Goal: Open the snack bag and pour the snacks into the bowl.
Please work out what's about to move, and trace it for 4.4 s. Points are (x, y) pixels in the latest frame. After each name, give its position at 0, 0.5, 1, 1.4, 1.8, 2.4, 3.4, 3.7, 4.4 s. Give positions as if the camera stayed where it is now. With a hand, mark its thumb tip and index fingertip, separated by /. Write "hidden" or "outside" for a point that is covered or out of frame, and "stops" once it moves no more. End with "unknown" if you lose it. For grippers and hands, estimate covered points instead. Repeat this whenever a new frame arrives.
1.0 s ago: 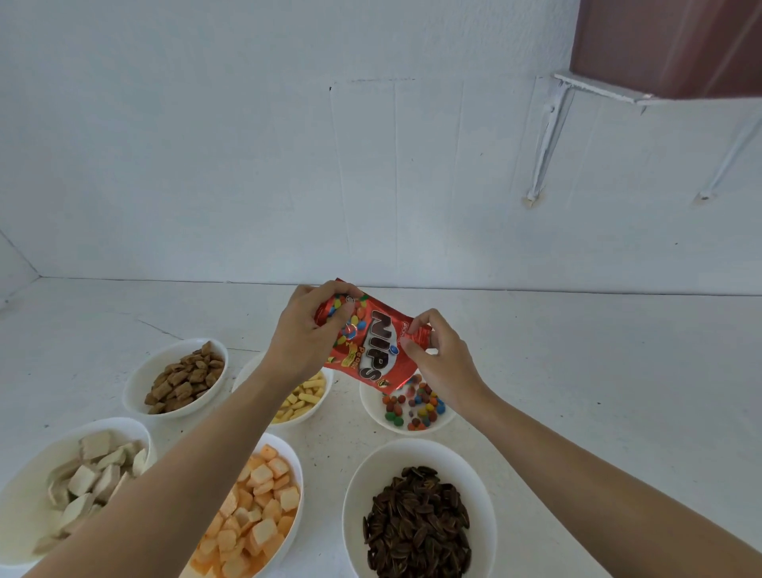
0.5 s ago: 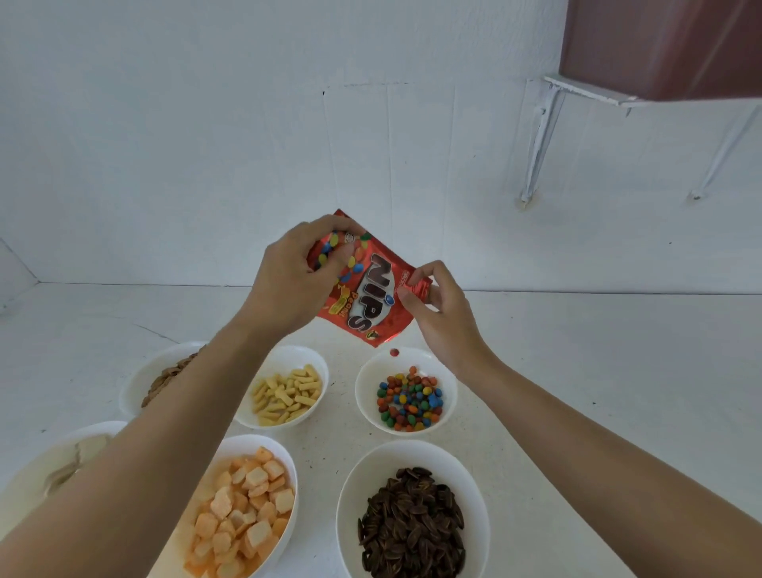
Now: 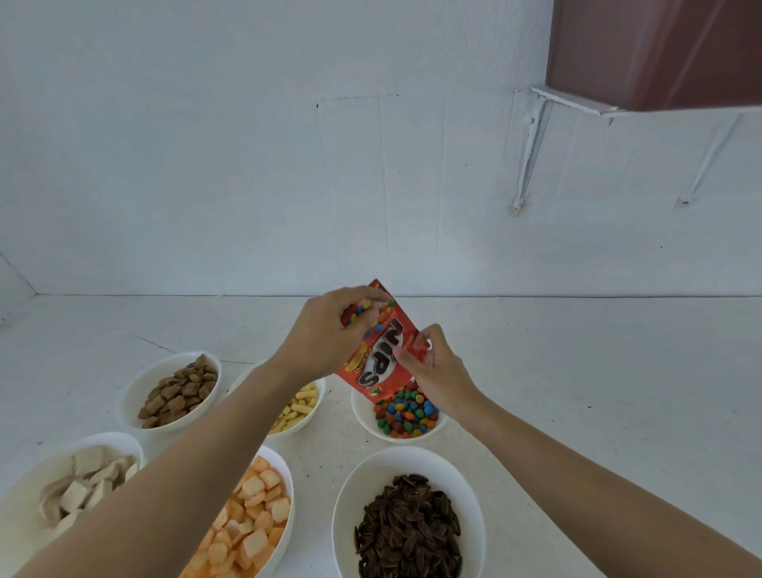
red Nips candy bag: (377, 344) (392, 325) (398, 354) (390, 328) (386, 332) (421, 336) (556, 379) (643, 508) outside
left hand: (375, 305)/(390, 296) (386, 296)/(406, 289) (398, 317)/(422, 320) (372, 290)/(390, 287) (341, 295)/(353, 292) (381, 337)/(376, 307) (531, 375)/(515, 369) (649, 565)/(622, 563) outside
right hand: (394, 344)/(412, 344) (384, 352)/(422, 309) (384, 348)/(394, 328) (397, 354)/(405, 337) (415, 341)/(420, 329) (469, 322)/(471, 314) (604, 335)/(588, 327) (738, 473)/(708, 447) outside

